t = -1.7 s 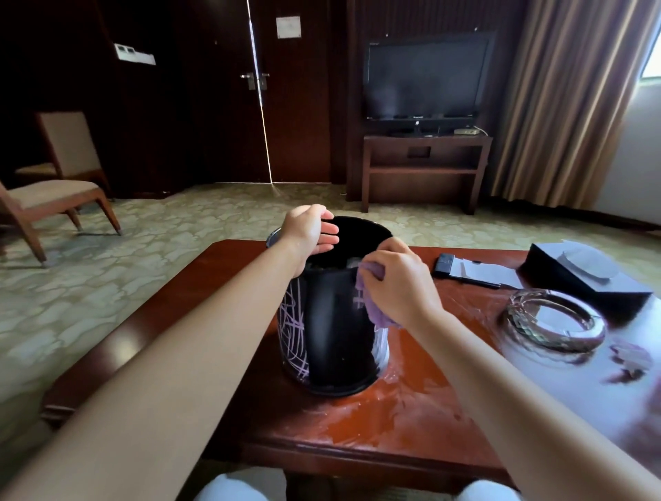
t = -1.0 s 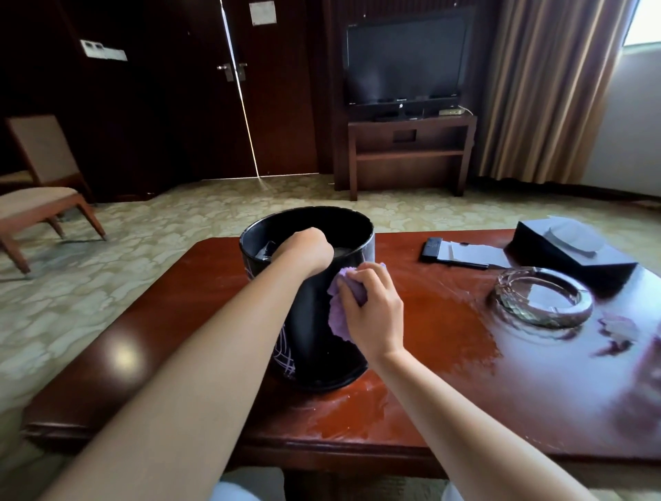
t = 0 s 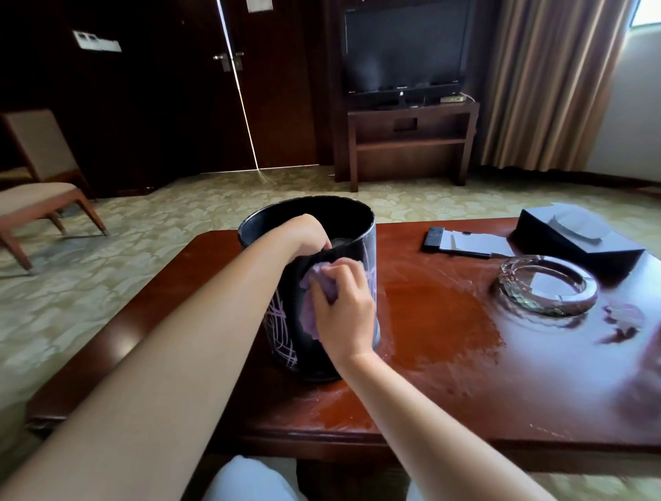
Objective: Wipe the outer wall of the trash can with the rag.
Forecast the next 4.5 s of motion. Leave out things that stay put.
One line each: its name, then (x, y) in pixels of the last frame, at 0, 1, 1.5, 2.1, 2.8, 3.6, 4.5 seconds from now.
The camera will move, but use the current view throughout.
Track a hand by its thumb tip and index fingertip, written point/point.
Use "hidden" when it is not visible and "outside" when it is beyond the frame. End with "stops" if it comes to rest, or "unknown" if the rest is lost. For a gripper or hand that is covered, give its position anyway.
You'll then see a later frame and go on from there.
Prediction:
black trash can with pale line pattern: (312, 285) (314, 286) (315, 290) (312, 289) (320, 293) stops
purple rag: (317, 299) (356, 326) (332, 356) (322, 377) (378, 389) (347, 406) (348, 379)
left hand: (322, 244)/(325, 249) (356, 217)/(341, 242) (351, 231)/(335, 260) (355, 236)/(343, 252) (347, 235)/(320, 264) (345, 249)/(333, 267) (350, 248)/(341, 260)
right hand: (317, 278)/(323, 279) (373, 297)/(372, 303) (343, 335)/(347, 335) (332, 355)/(335, 360) (393, 358)/(394, 359) (361, 374)/(361, 377) (323, 388)/(324, 391)

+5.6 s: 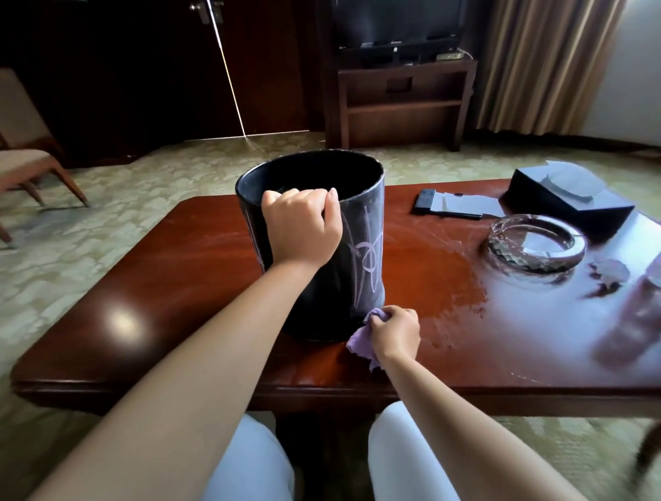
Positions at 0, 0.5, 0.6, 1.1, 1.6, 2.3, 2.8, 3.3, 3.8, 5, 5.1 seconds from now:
black trash can with pale line pattern: (316, 244) (315, 244) (316, 244) (323, 244) (331, 246) (333, 245) (335, 244) (335, 245) stops
purple rag: (365, 338) (346, 353) (352, 349) (338, 357) (370, 334) (337, 337) (352, 344) (351, 316) (348, 292) (341, 237) (340, 252)
left hand: (326, 188)/(322, 220) (325, 187)/(321, 219) (324, 187)/(321, 219) (324, 191)/(318, 221) (326, 192)/(316, 224) (325, 192)/(319, 224) (326, 192)/(321, 224) (325, 190)/(317, 223) (323, 184)/(317, 219) (310, 180)/(325, 208) (307, 179)/(325, 207)
right hand: (376, 310)/(375, 312) (359, 323)/(356, 321) (365, 320)/(363, 320) (352, 326)/(350, 326) (389, 315)/(388, 314) (357, 309)/(358, 311) (371, 314)/(373, 316) (368, 282)/(370, 284) (365, 258)/(370, 261) (349, 204)/(352, 199) (342, 229)/(341, 226)

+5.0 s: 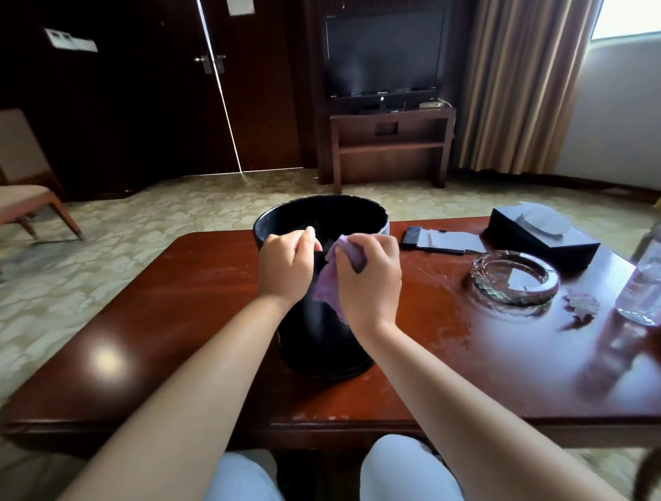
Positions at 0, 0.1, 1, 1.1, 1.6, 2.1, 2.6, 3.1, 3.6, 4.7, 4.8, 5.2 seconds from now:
purple rag: (333, 277) (332, 290) (344, 278) (349, 275) (351, 297) (346, 331) (353, 340) (359, 322) (366, 291) (378, 363) (378, 367) (385, 366)
left hand: (305, 227)/(318, 250) (302, 226)/(318, 249) (311, 225)/(319, 250) (313, 227)/(313, 256) (315, 230)/(308, 257) (318, 230)/(308, 258) (323, 235)/(309, 261) (322, 236)/(308, 262) stops
right hand: (340, 248)/(341, 243) (333, 270)/(332, 266) (345, 258)/(344, 265) (357, 244)/(350, 249) (371, 259)/(372, 266) (364, 294)/(366, 306) (372, 313)/(369, 318) (379, 295)/(377, 298) (381, 259)/(378, 260) (390, 336)/(386, 337) stops

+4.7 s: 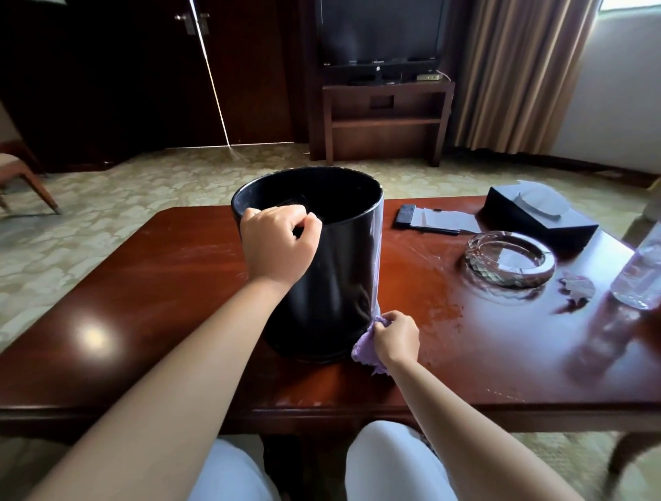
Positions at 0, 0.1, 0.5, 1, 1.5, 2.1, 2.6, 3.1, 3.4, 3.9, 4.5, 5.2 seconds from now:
purple rag: (368, 346) (367, 351) (375, 349) (376, 359) (382, 360) (359, 362) (356, 357) (352, 327) (345, 315) (353, 317) (350, 320) (350, 249)
left hand: (308, 211)/(293, 238) (306, 211)/(294, 238) (307, 214)/(295, 237) (305, 214)/(295, 238) (291, 218)/(273, 234) (327, 204)/(321, 238) (311, 213)/(301, 241) (312, 213)/(307, 240) (312, 213)/(306, 240) (313, 213)/(307, 240) (317, 209)/(307, 240) (307, 204)/(307, 240)
right hand: (380, 319)/(376, 319) (377, 323)/(373, 323) (379, 323)/(374, 324) (378, 333)/(372, 333) (380, 335)/(376, 334) (371, 335)/(368, 335) (375, 333)/(373, 332) (371, 303)/(372, 305) (362, 288)/(363, 286) (375, 290)/(376, 293) (373, 291)/(373, 293) (361, 219)/(354, 218)

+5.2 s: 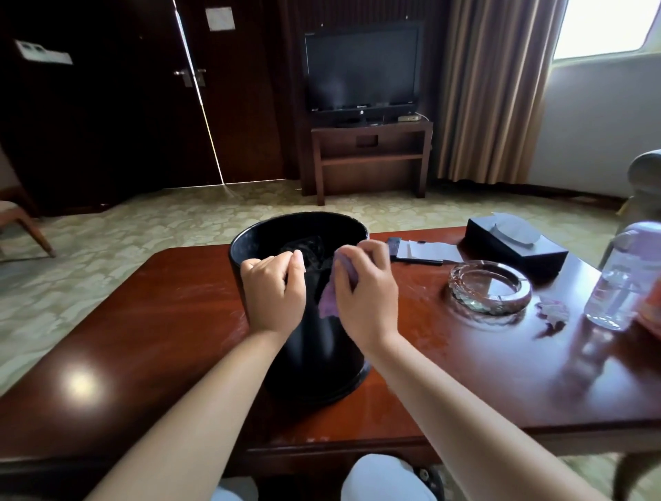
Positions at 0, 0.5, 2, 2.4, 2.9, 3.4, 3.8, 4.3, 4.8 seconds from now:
purple rag: (334, 288) (336, 294) (360, 256) (351, 262) (322, 319) (355, 286) (350, 283) (346, 310) (359, 351)
left hand: (293, 250)/(295, 281) (287, 248)/(291, 265) (305, 252)/(289, 285) (300, 251)/(278, 284) stops
right hand: (341, 261)/(335, 260) (342, 264)/(337, 268) (361, 226)/(361, 228) (353, 230)/(353, 230) (326, 296)/(325, 289) (369, 257)/(369, 254) (362, 263)/(357, 253) (356, 288)/(349, 290) (362, 326)/(357, 329)

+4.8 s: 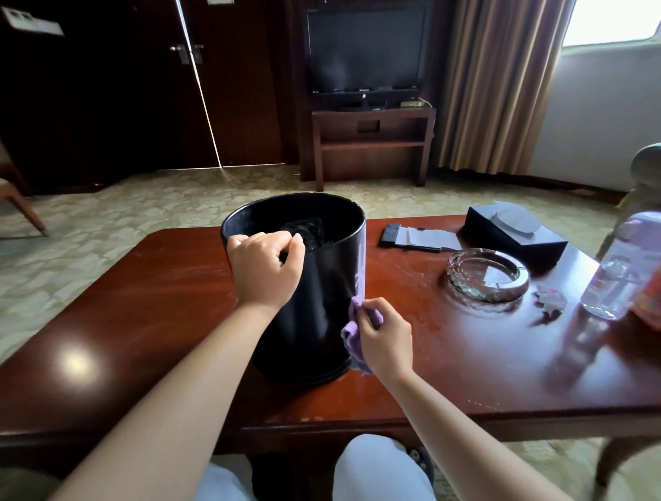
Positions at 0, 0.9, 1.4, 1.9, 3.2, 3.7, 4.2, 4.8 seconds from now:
black trash can with pale line pattern: (299, 288) (297, 287) (298, 290) (302, 293) (309, 297) stops
purple rag: (356, 334) (355, 365) (401, 364) (398, 364) (357, 402) (357, 402) (361, 396) (371, 389)
left hand: (293, 233)/(280, 263) (294, 233)/(279, 263) (297, 235)/(282, 264) (325, 228)/(318, 261) (337, 247)/(306, 272) (337, 246)/(308, 270) (335, 247)/(302, 275) (345, 232)/(326, 265)
right hand: (359, 309)/(354, 311) (362, 341)/(357, 343) (398, 345)/(395, 338) (398, 346)/(396, 349) (363, 370)/(360, 375) (366, 365)/(362, 367) (365, 361)/(361, 363) (372, 353)/(370, 360)

